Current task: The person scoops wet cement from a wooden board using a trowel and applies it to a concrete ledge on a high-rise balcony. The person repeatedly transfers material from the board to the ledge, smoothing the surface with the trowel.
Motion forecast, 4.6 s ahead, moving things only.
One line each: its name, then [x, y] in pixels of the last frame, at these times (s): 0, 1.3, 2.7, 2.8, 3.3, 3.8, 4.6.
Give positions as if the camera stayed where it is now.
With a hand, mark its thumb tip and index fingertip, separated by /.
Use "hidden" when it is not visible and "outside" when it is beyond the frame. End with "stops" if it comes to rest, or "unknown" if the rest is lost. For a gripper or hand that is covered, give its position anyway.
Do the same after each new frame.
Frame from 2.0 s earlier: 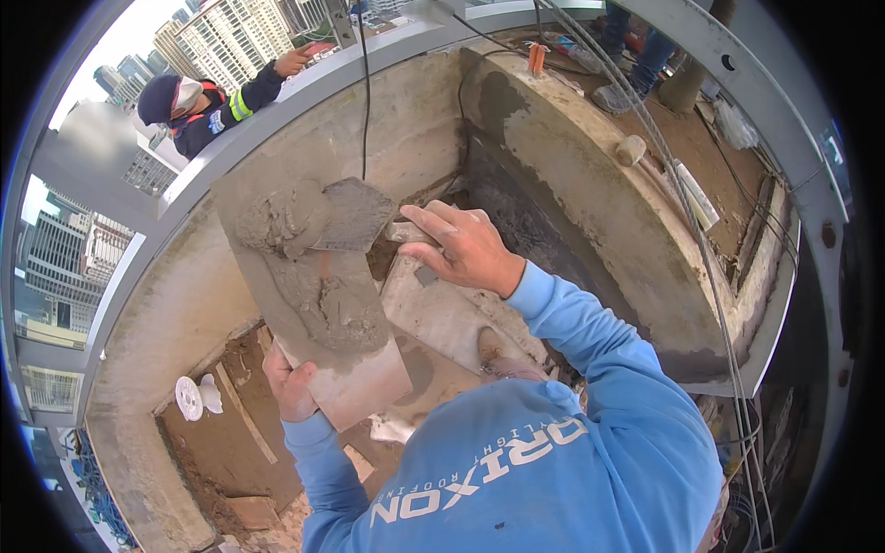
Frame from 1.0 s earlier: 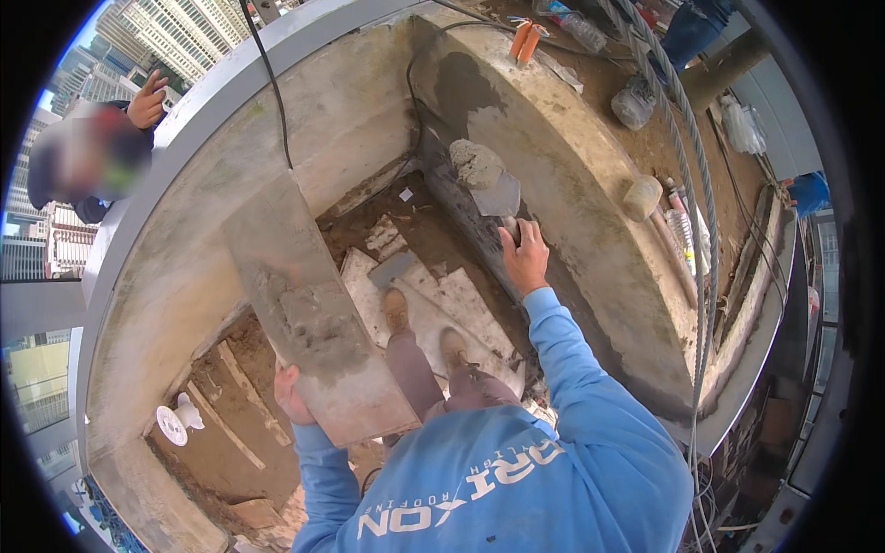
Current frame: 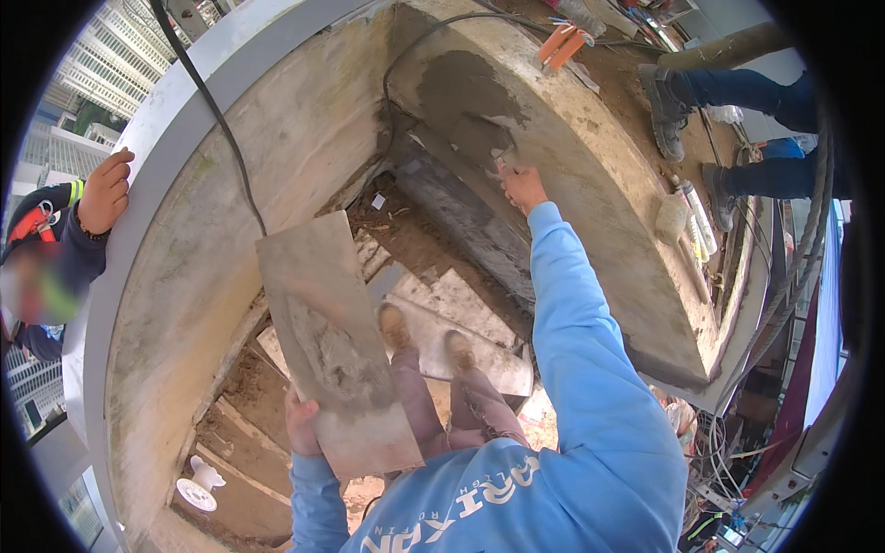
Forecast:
pointed metal trowel: [495, 149] [561, 169] [497, 148] [479, 122] [522, 117] [549, 150] [573, 240]
rectangular wooden mortar board: [336, 346] [420, 361] [408, 348] [395, 365] [378, 386] [421, 358] [473, 326]
left hand: [311, 402]/[316, 360] [402, 419]/[390, 371] [397, 407]/[379, 362] [390, 419]/[369, 375] [380, 438]/[359, 395] [408, 414]/[393, 374] [441, 367]/[435, 313]
right hand: [502, 164]/[505, 184] [565, 189]/[562, 210] [505, 189]/[517, 182] [486, 164]/[497, 160] [517, 145]/[506, 161] [552, 163]/[547, 186] [626, 283]/[613, 296]

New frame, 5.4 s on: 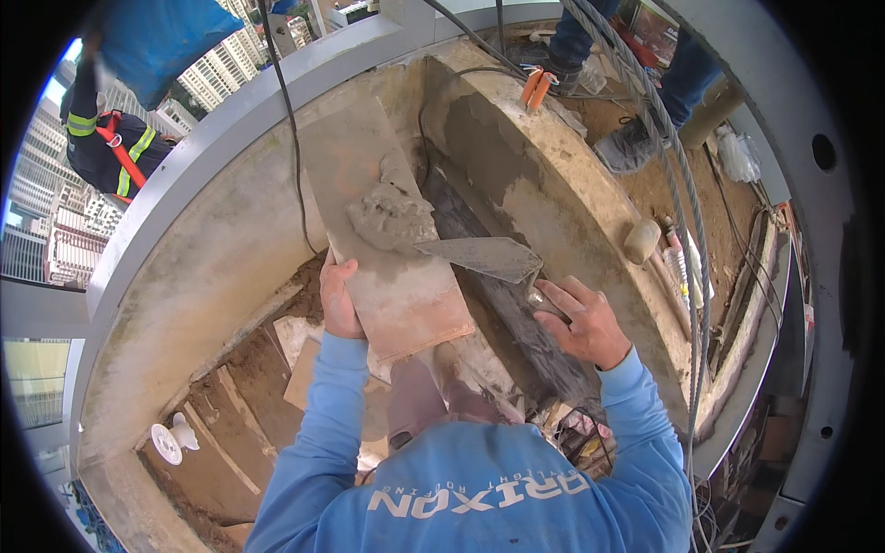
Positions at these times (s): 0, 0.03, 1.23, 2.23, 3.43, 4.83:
pointed metal trowel: [505, 263] [504, 262] [471, 135] [504, 159] [463, 111] [480, 237]
rectangular wooden mortar board: [383, 228] [385, 229] [337, 288] [368, 276] [356, 280] [406, 262]
left hand: [353, 266]/[361, 230] [355, 268]/[363, 230] [313, 319]/[321, 295] [340, 303]/[349, 279] [330, 308]/[340, 282] [368, 276]/[388, 250]
right hand: [542, 317]/[542, 281] [537, 312]/[537, 277] [463, 153]/[471, 157] [498, 176]/[505, 181] [457, 122]/[451, 135] [521, 260]/[503, 279]

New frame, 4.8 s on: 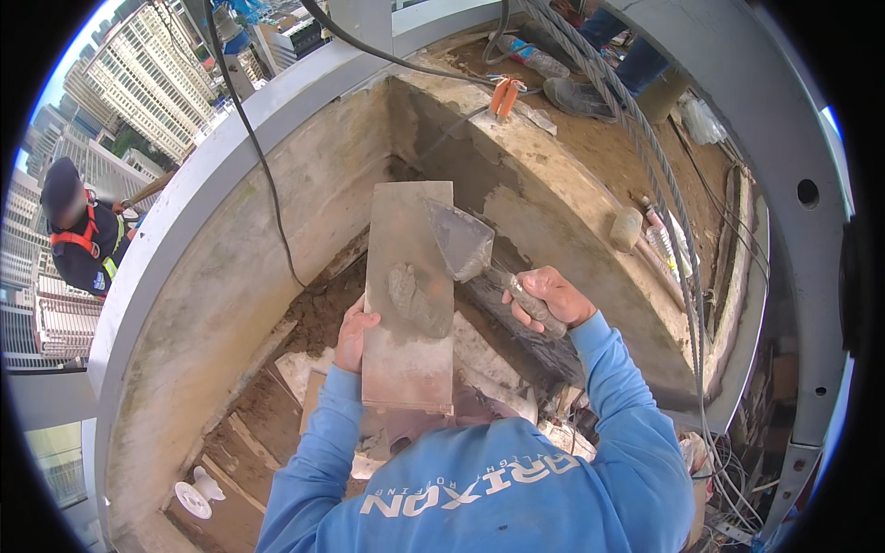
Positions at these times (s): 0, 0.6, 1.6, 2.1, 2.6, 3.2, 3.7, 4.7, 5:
pointed metal trowel: [478, 261] [507, 163] [399, 175] [498, 274] [506, 275] [518, 266] [496, 258] [471, 209] [498, 247]
rectangular wooden mortar board: [409, 294] [341, 279] [325, 268] [402, 263] [474, 288] [300, 441] outside [331, 506] [334, 484]
left hand: [376, 316]/[388, 285] [314, 309]/[322, 275] [296, 297]/[309, 269] [364, 281]/[382, 259] [441, 332]/[444, 282] [300, 467]/[293, 451] outside [323, 514]/[321, 509] [328, 493]/[323, 486]
right hand: [522, 278]/[506, 297] [518, 183]/[510, 191] [418, 223]/[411, 216] [501, 317]/[508, 291] [524, 307]/[529, 283] [526, 285]/[537, 275] [499, 274]/[510, 269] [469, 220]/[472, 228] [497, 260]/[509, 255]

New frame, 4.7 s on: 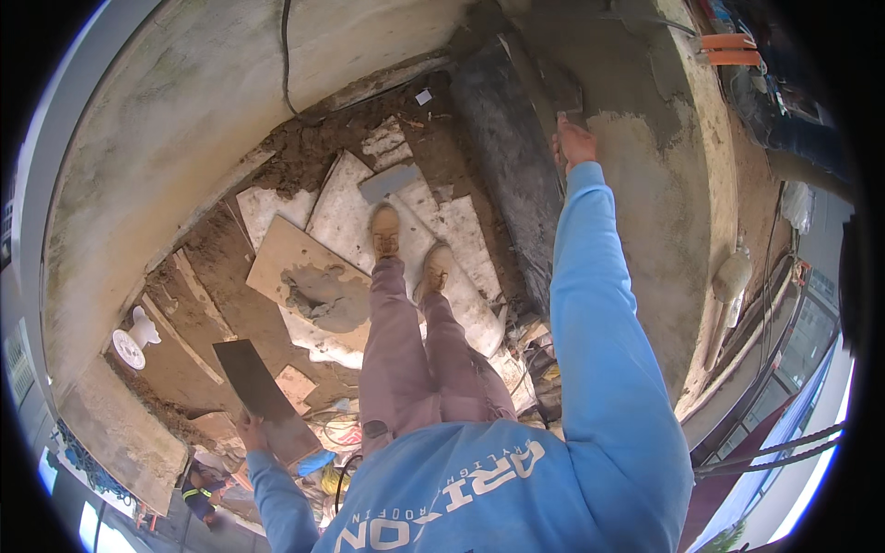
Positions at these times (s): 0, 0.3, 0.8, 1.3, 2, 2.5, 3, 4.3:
pointed metal trowel: [566, 106] [582, 175] [509, 226] [645, 304] [616, 169] [634, 201] [544, 196] [330, 275]
rectangular wooden mortar board: [265, 400] [273, 376] [398, 217] [490, 243] [357, 269] [206, 351] [187, 422] [338, 366]
left hand: [256, 411]/[254, 402] [265, 388]/[261, 376] [337, 263]/[349, 198] [426, 272]/[450, 211] [314, 340]/[316, 278] [203, 386]/[192, 353] [191, 458]/[180, 432] [347, 382]/[343, 370]
right hand: [558, 119]/[552, 128] [575, 190]/[587, 190] [614, 282]/[577, 297] [645, 367]/[633, 353] [603, 221]/[626, 201] [622, 228]/[615, 232] [536, 240]/[547, 222] [336, 282]/[344, 285]

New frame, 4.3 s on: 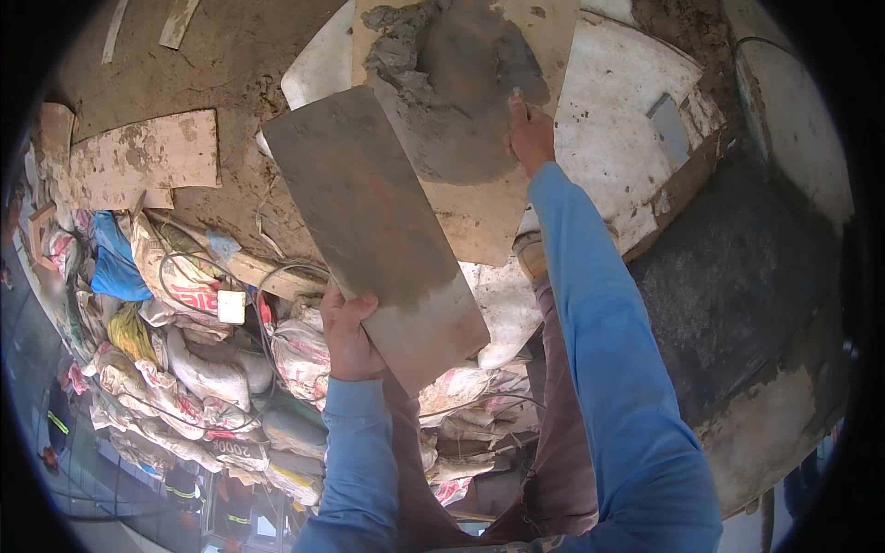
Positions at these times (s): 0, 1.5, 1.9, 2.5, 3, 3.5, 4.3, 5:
pointed metal trowel: [519, 77] [581, 310] hidden hidden hidden hidden [805, 393] [813, 359]
rectangular wooden mortar board: [373, 235] [500, 183] hidden hidden hidden hidden hidden hidden
left hand: [371, 299]/[371, 253] [468, 279]/[464, 210] unknown
right hand: [515, 96]/[504, 112] [540, 439]/[590, 356] unknown

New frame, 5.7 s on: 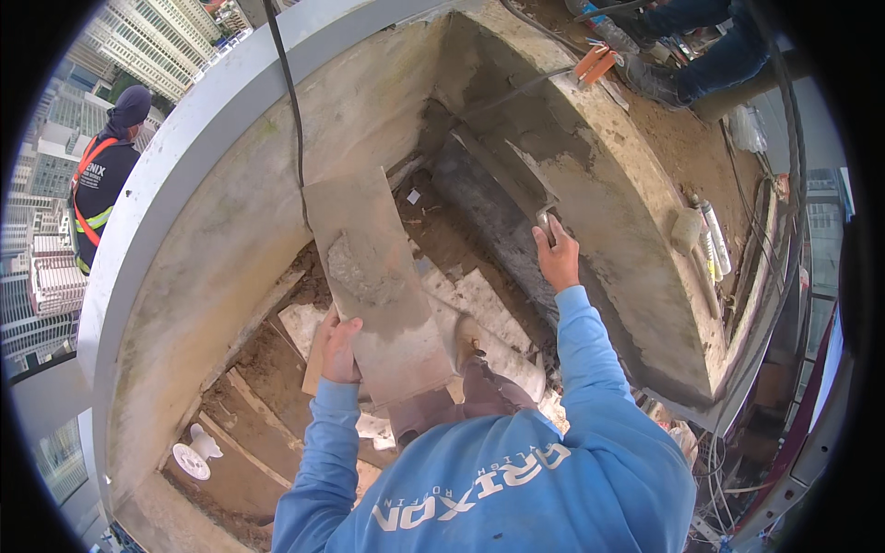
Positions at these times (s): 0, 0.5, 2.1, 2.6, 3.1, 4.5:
pointed metal trowel: [539, 194] [567, 241] [493, 168] [534, 216] [594, 294] [580, 185]
rectangular wooden mortar board: [375, 286] [519, 244] [373, 304] [404, 298] [537, 256] [392, 356]
left hand: [358, 321]/[358, 289] [483, 289]/[493, 239] [363, 344]/[364, 319] [393, 336]/[390, 304] [511, 284]/[516, 238] [382, 391]/[371, 355]
right hand: [538, 228]/[550, 216] [599, 291]/[595, 259] [491, 188]/[503, 182] [534, 230]/[544, 228] [620, 323]/[620, 297] [577, 212]/[583, 210]

